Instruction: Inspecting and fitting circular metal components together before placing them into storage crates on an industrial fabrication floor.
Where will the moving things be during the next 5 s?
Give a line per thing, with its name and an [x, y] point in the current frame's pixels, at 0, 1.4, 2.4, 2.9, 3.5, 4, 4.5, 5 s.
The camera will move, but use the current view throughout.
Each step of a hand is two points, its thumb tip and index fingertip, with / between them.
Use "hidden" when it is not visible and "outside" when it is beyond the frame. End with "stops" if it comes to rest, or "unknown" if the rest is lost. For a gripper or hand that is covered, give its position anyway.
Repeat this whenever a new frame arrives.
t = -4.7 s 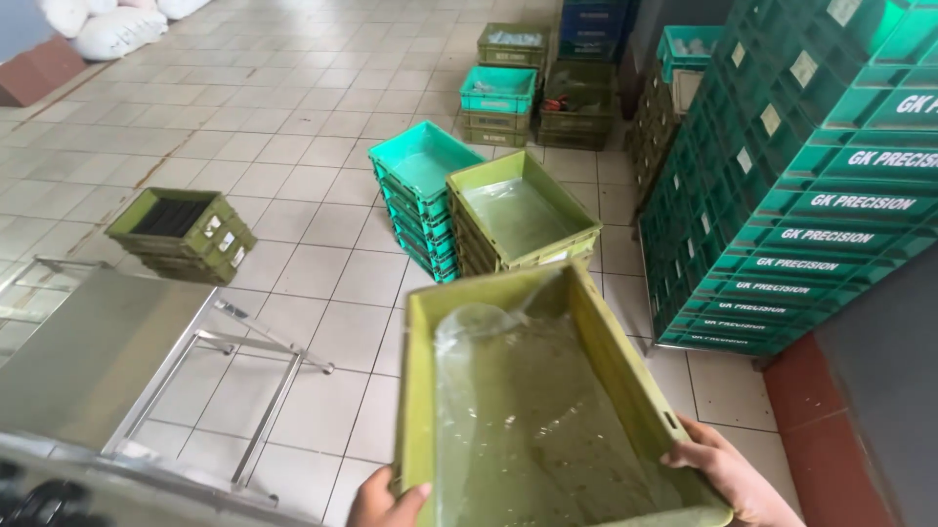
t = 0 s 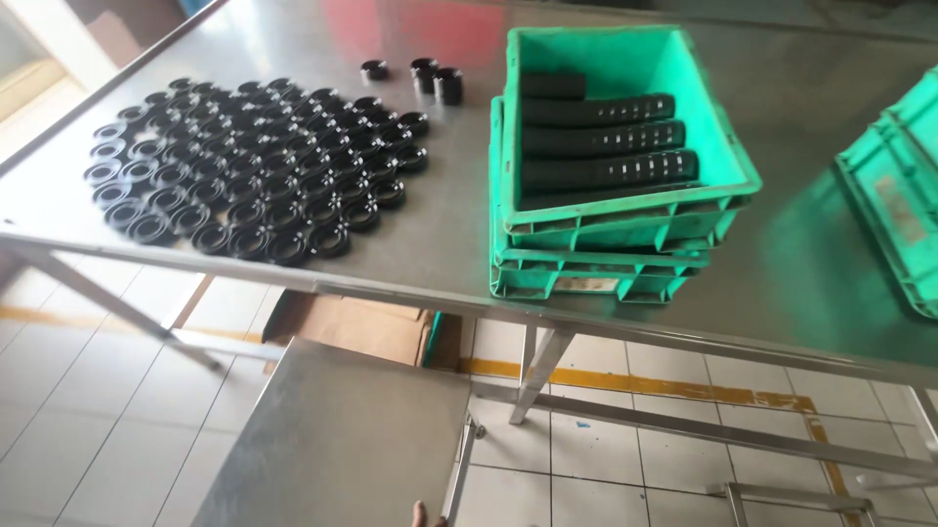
black metal ring: [387, 192] [387, 192] [387, 192] [375, 167] [393, 191] [387, 199] [383, 201] [381, 216]

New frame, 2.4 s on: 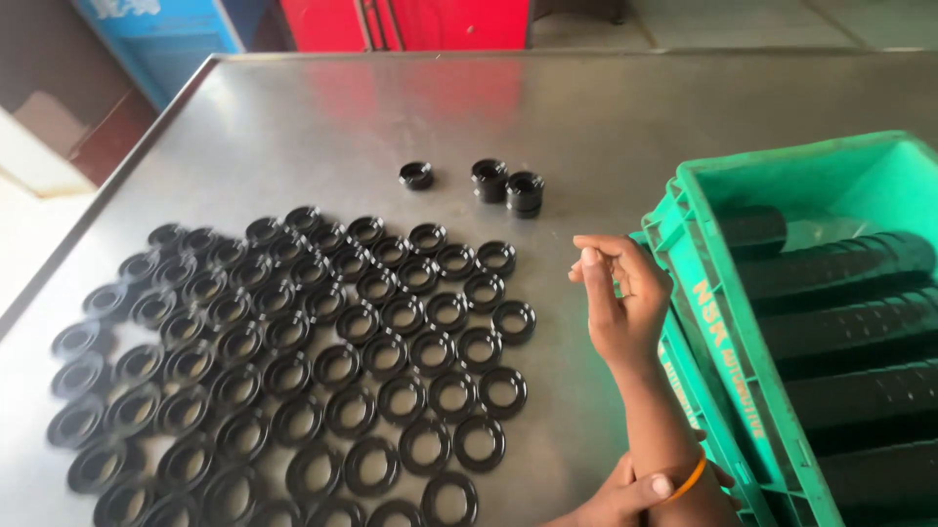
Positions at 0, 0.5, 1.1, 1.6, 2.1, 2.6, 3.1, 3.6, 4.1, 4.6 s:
black metal ring: [501, 391] [494, 375] [516, 392] [519, 416] [507, 410] [507, 432] [483, 415] [514, 419] [558, 353] [558, 353]
black metal ring: [478, 442] [478, 442] [478, 442] [478, 442] [478, 442] [478, 442] [474, 433] [470, 425] [513, 417] [520, 424]
left hand: [664, 489]/[703, 451] [596, 489]/[592, 479] [486, 386]/[490, 390] [522, 428]/[518, 431] [515, 442]/[522, 427] [502, 434]/[514, 440] [447, 394]/[498, 393] [485, 411]/[488, 429] [511, 434]/[505, 423] [522, 446]/[528, 433]
right hand: [591, 256]/[581, 247] [507, 355]/[504, 340] [522, 401]/[521, 388] [534, 405]/[514, 374] [517, 420]/[502, 386] [528, 426]/[501, 396] [501, 458]/[497, 432] [519, 464]/[528, 447] [542, 407]/[537, 385] [528, 418]/[517, 397]

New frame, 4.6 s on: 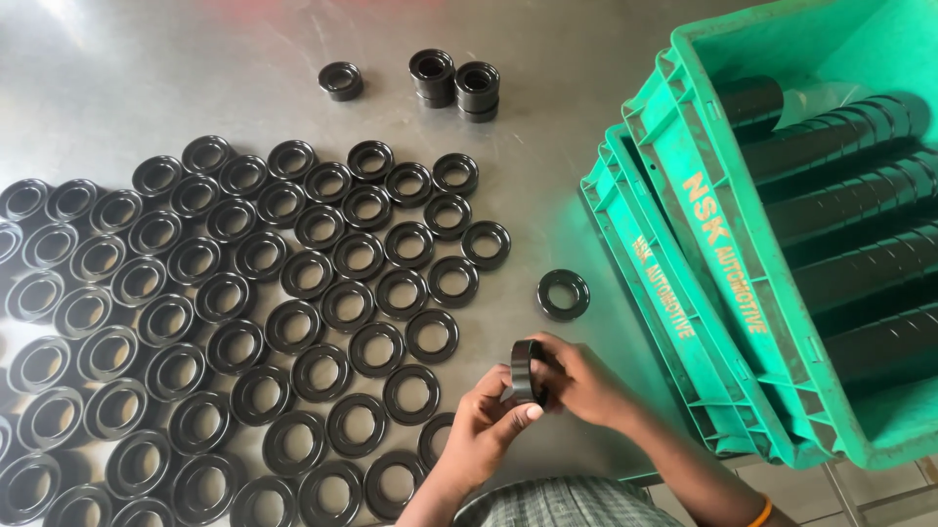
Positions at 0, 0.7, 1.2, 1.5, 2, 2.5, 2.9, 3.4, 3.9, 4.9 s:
black metal ring: [526, 372] [535, 375] [533, 376] [498, 372] [524, 352] [582, 301] [585, 287] stops
black metal ring: [485, 243] [485, 243] [485, 243] [485, 243] [485, 243] [500, 257] [530, 292] [516, 361] [521, 374] [512, 368]
left hand: [537, 408]/[540, 391] [541, 408]/[546, 389] [508, 367]/[532, 375] [454, 344]/[505, 336] [484, 321]/[516, 327] [503, 291]/[498, 267] [532, 304]/[523, 305] [530, 391]/[531, 372] [527, 396]/[535, 384] [479, 351]/[512, 360]
right hand: [536, 368]/[521, 347] [546, 380]/[523, 357] [541, 368]/[527, 346] [517, 407]/[508, 376] [525, 389]/[522, 366] [558, 333]/[580, 318] [583, 307]/[591, 286] [531, 340]/[512, 316] [530, 362]/[511, 346] [543, 364]/[533, 355]

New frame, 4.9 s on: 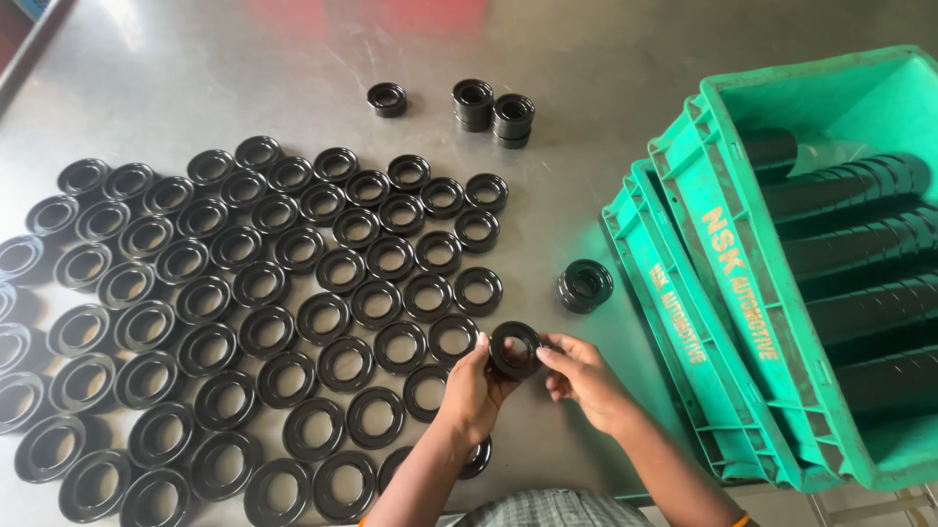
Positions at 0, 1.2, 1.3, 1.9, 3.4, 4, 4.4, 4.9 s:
black metal ring: [514, 350] [563, 356] [587, 340] [597, 337] stops
black metal ring: [476, 290] [476, 290] [482, 281] [545, 329] [496, 338] [570, 346] [596, 333] [601, 330]
black metal ring: [453, 338] [453, 338] [453, 338] [453, 338] [453, 338] [461, 340] [479, 333] [539, 366]
left hand: [484, 336]/[513, 347] [506, 329]/[507, 307] [492, 310]/[490, 282] [533, 359]/[537, 348] [453, 320]/[503, 315] [500, 333]/[491, 337] [490, 355]/[478, 344] [535, 382]/[540, 374]
right hand: [542, 353]/[533, 346] [550, 390]/[565, 381] [571, 368]/[584, 360] [545, 329]/[531, 318] [508, 376]/[502, 350] [554, 380]/[568, 376] [581, 353]/[597, 347] [546, 347]/[529, 325]

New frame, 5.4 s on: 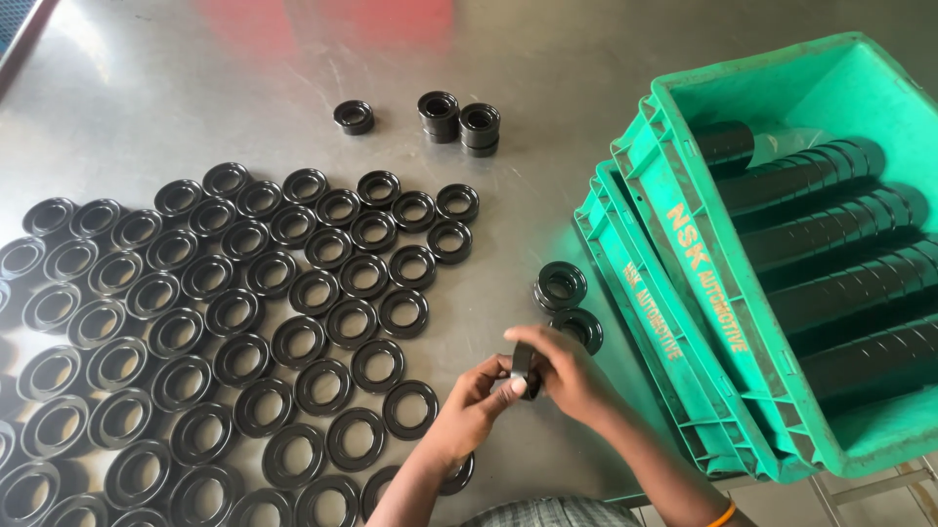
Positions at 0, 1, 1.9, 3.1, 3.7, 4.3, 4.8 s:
black metal ring: [525, 369] [509, 338] [575, 268] stops
black metal ring: [402, 312] [402, 312] [509, 334] [520, 349] [511, 356] [588, 312] [578, 316]
black metal ring: [410, 408] [410, 408] [410, 408] [410, 408] [410, 408] [419, 393] [493, 348]
left hand: [522, 385]/[525, 373] [460, 324]/[484, 336] [517, 356]/[519, 347] [490, 339]/[522, 346] [464, 331]/[522, 339] [456, 396]/[423, 402] [489, 357]/[490, 362]
right hand: [527, 348]/[510, 333] [506, 370]/[521, 360] [517, 324]/[506, 311] [533, 353]/[531, 342] [501, 400]/[497, 354] [568, 335]/[591, 328] [559, 349]/[581, 334]

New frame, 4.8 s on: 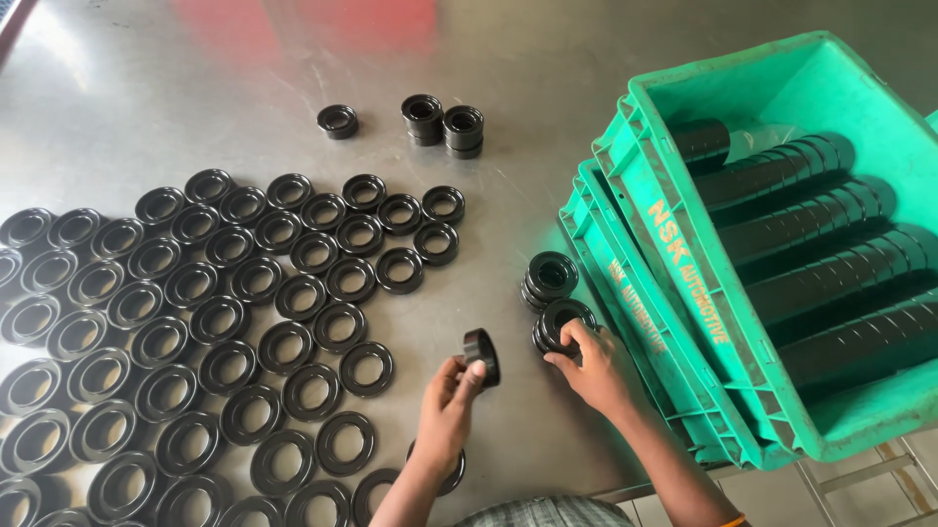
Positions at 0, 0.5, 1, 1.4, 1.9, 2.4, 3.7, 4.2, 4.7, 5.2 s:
black metal ring: [548, 283] [548, 283] [548, 283] [548, 283] [548, 283] [548, 283] hidden hidden hidden [506, 241]
black metal ring: [557, 338] [557, 338] [557, 338] [557, 338] [557, 338] hidden hidden [531, 358] [728, 185] hidden
black metal ring: [561, 331] [561, 331] [561, 331] [561, 331] [561, 331] [561, 331] hidden [540, 348] [758, 175] hidden
black metal ring: [553, 272] [553, 272] [553, 272] [553, 272] [553, 272] [553, 272] [545, 270] [527, 261] [512, 269] [521, 247]
black metal ring: [566, 324] [573, 329] [573, 329] [573, 329] [573, 329] [573, 329] hidden [549, 340] [793, 168] hidden
black metal ring: [481, 357] [504, 355] [501, 375] [506, 380] [498, 368] [492, 380] [556, 317] [557, 330] [826, 151] hidden
left hand: [477, 366]/[479, 371] [512, 391]/[506, 381] [508, 403]/[506, 396] [513, 403]/[509, 393] [467, 358]/[501, 363] [447, 347]/[503, 355] [521, 314]/[581, 277] [520, 314]/[579, 267] [524, 311]/[540, 255] [509, 263]/[500, 226]
right hand: [547, 357]/[569, 342] [528, 358]/[520, 337] [508, 377]/[490, 349] [506, 369]/[490, 341] [510, 373]/[504, 363] [497, 400]/[497, 362] [538, 355]/[533, 287] [528, 357]/[550, 307] [764, 195]/[786, 124] [691, 121]/[703, 124]

